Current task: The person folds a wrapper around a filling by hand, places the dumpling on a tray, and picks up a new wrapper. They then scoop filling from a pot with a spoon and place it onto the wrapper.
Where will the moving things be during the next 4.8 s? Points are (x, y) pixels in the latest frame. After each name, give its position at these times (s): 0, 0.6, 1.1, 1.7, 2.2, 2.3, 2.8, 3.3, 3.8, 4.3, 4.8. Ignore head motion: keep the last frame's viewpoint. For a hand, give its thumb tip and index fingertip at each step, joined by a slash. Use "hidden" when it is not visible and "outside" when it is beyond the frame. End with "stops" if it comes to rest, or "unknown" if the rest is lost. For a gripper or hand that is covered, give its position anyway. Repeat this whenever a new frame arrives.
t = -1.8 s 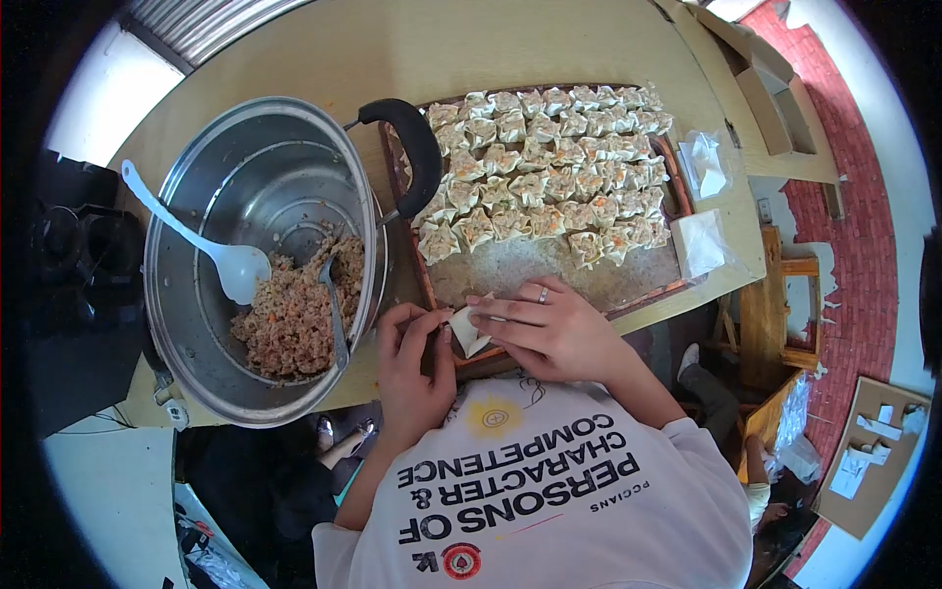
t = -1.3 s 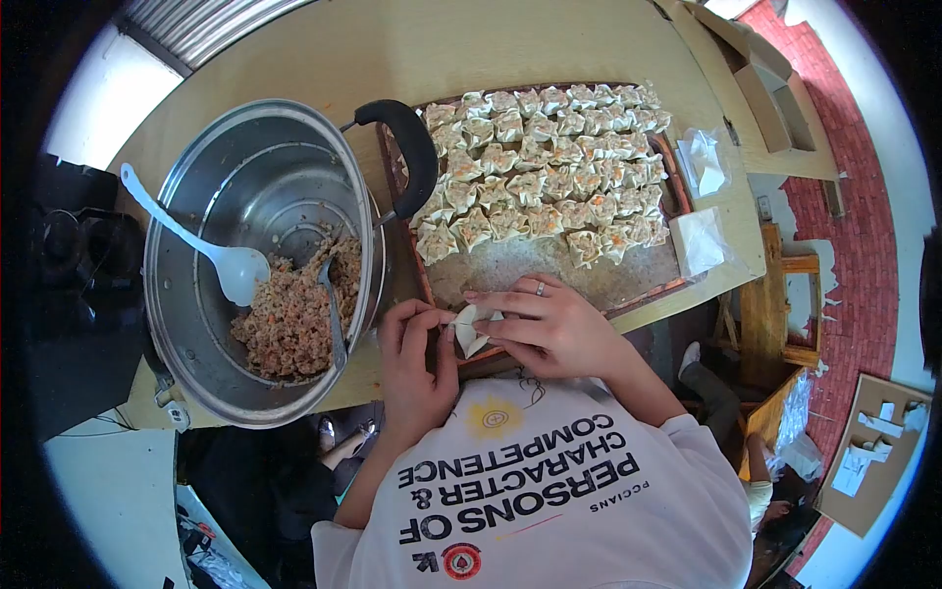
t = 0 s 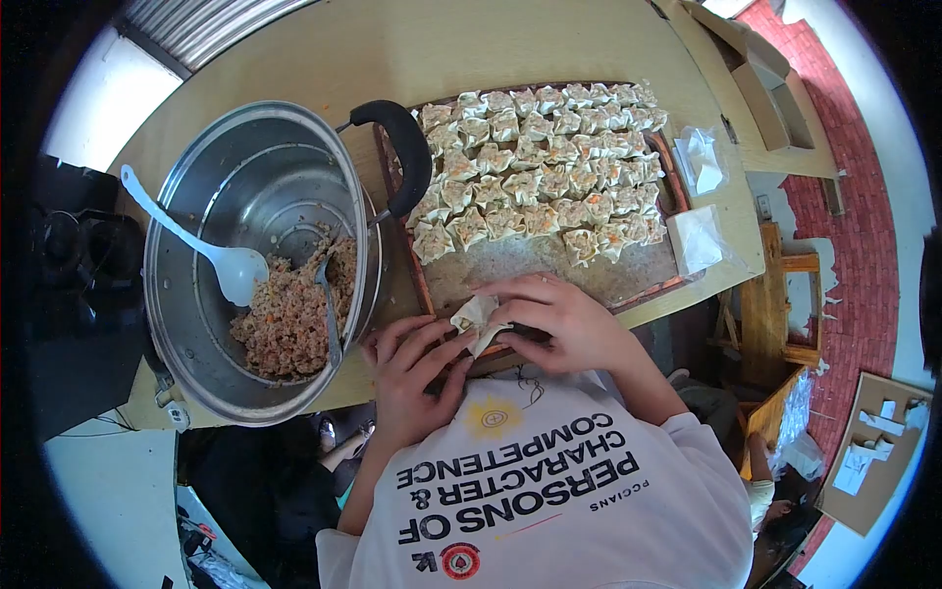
left hand: (458, 363)/(469, 334) (468, 350)/(472, 327) (466, 349)/(476, 326) (466, 348)/(475, 324) (469, 349)/(478, 327) (470, 350)/(478, 328) (468, 353)/(474, 330) (469, 353)/(472, 319) (467, 348)/(474, 323) (465, 348)/(475, 322) (462, 350)/(459, 316)
right hand: (507, 342)/(494, 323) (503, 332)/(501, 321) (505, 295)/(496, 285) (500, 305)/(494, 298) (525, 336)/(509, 317) (521, 336)/(507, 320) (507, 331)/(501, 320) (504, 331)/(496, 318) (511, 330)/(501, 310) (505, 328)/(497, 316) (507, 324)/(501, 305)

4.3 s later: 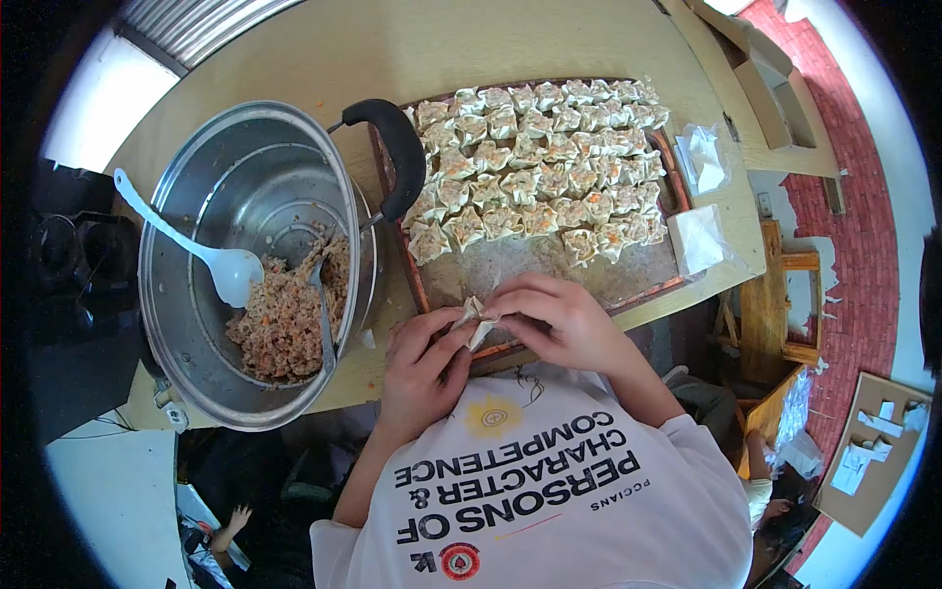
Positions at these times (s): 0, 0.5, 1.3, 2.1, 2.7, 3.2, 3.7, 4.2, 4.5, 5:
left hand: (462, 350)/(472, 324) (459, 352)/(456, 318) (447, 350)/(446, 326) (451, 348)/(454, 334) (468, 360)/(467, 341) (461, 346)/(474, 309) (462, 342)/(476, 315) (465, 340)/(474, 308) (463, 339)/(474, 312) (459, 341)/(466, 317)
right hand: (502, 330)/(494, 318) (504, 326)/(498, 306) (507, 329)/(492, 307) (502, 331)/(487, 319) (525, 306)/(522, 284) (516, 337)/(508, 309) (513, 328)/(507, 320) (518, 348)/(510, 316) (510, 343)/(505, 317) (515, 336)/(506, 316)

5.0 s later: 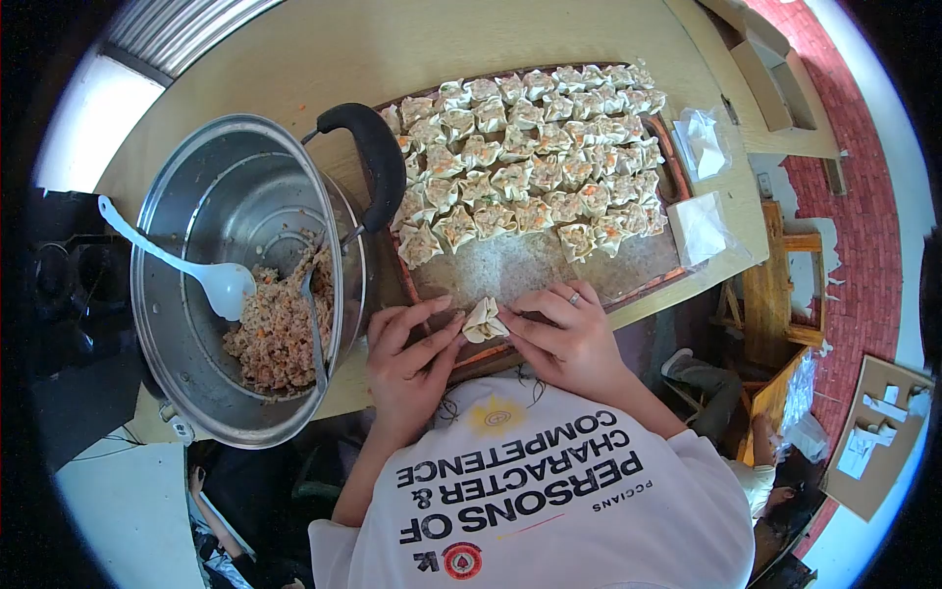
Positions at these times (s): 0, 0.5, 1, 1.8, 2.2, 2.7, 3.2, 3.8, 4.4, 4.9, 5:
metal spoon: (313, 321) (313, 321) (313, 321) (313, 321) (313, 321) (313, 321) hidden hidden (285, 280) (277, 288) (277, 295)
left hand: (456, 344)/(461, 319) (469, 351)/(465, 321) (459, 341)/(459, 294) (480, 334)/(483, 291) (477, 332)/(479, 290) (475, 336)/(464, 288) (469, 330)/(471, 320) (474, 333)/(476, 319) (480, 334)/(483, 317) stops
right hand: (513, 336)/(502, 317) (524, 323)/(512, 304) (511, 326)/(509, 294) (519, 321)/(509, 302) (527, 320)/(513, 299) (461, 321)/(415, 278) (329, 312)/(332, 309) (281, 229)/(289, 217) (290, 239)/(281, 241) (283, 261)/(273, 250) (285, 275)/(272, 264)

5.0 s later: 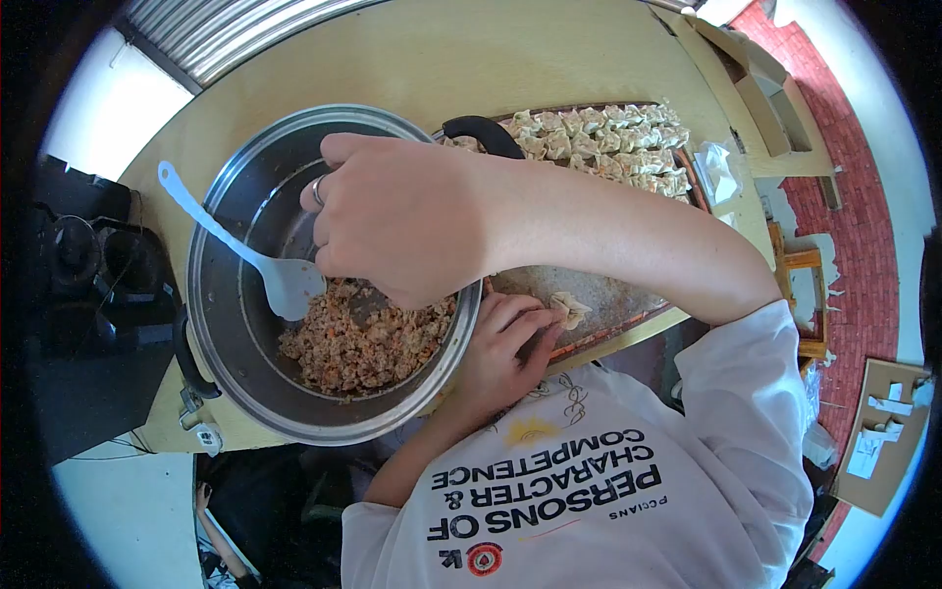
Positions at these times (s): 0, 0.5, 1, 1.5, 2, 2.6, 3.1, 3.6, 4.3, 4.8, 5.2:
metal spoon: (369, 289) (380, 319) (532, 212) (622, 302) (625, 315) (648, 325) (646, 320) (639, 319) (633, 310) (625, 307) (618, 306)
left hand: (556, 330)/(562, 315) (555, 331)/(560, 317) (548, 323)/(550, 312) (535, 315)/(539, 303) (555, 330)/(568, 315) (544, 320)/(550, 302) (549, 316)/(557, 303) (556, 324)/(558, 289) (568, 327)/(562, 264) stops
right hand: (397, 264)/(383, 252) (398, 285)/(397, 279) (634, 162)/(606, 156) (680, 309)/(674, 301) (680, 334)/(676, 322) (701, 345)/(698, 333) (699, 344)/(699, 330) (693, 346)/(692, 327) (688, 342)/(689, 316) (683, 346)/(681, 323) (676, 349)/(669, 320)

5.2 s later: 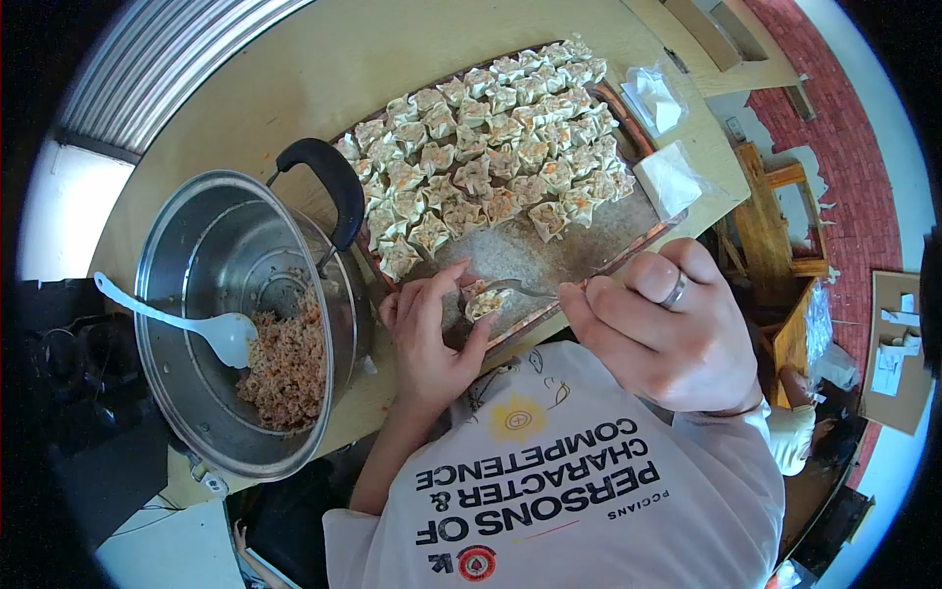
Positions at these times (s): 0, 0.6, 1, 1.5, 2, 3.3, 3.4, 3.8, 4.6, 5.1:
metal spoon: (527, 290) (526, 295) (525, 285) (576, 228) (268, 303) (293, 317) stops
left hand: (488, 316)/(461, 262) (484, 316)/(463, 264) (489, 316)/(462, 262) (479, 339)/(440, 290) (470, 338)/(449, 318) (473, 325)/(459, 308) (471, 324)/(452, 297) (458, 313)/(460, 252) (467, 332)/(464, 287) (484, 326)/(471, 296)
right hand: (600, 335)/(575, 305) (598, 344)/(581, 315) (593, 341)/(584, 311) (675, 262)/(656, 228) (305, 410)/(294, 389) (513, 296)/(509, 275) (514, 294)/(511, 264) (496, 316)/(521, 233) (539, 298)/(550, 256) (525, 301)/(521, 283)

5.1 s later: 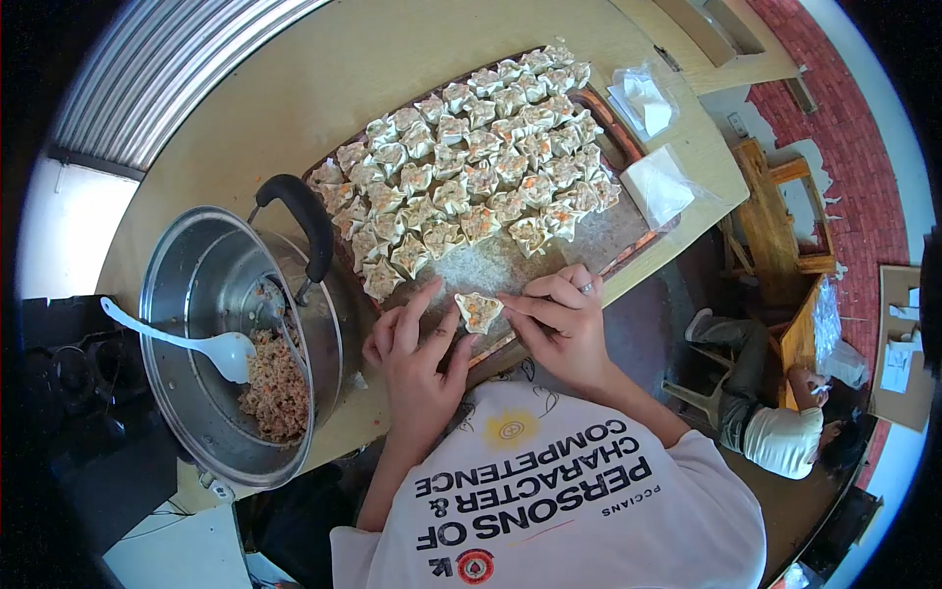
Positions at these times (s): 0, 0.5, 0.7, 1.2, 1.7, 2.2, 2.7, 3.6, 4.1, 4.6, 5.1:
folded wonton-wrapper dumpling: (477, 311) (478, 311) (484, 311) (491, 311) (489, 313) (487, 312) (477, 313) (471, 310) (471, 309) (483, 294) (483, 291)
left hand: (469, 343)/(455, 313) (465, 344)/(451, 296) (481, 330)/(481, 289) (489, 320)/(489, 298) (482, 319)/(488, 299) (485, 322)/(488, 300) (489, 319)/(469, 269) (464, 344)/(459, 322) (463, 341)/(457, 326) (450, 344)/(450, 305) (461, 312)/(464, 290)
right hand: (508, 318)/(502, 301) (514, 314)/(514, 302) (515, 313)/(515, 296) (513, 311)/(513, 299) (514, 313)/(511, 298) (511, 307)/(511, 289) (512, 320)/(503, 305) (507, 316)/(495, 305) (511, 316)/(491, 304) (507, 314)/(503, 272) (504, 316)/(502, 287)

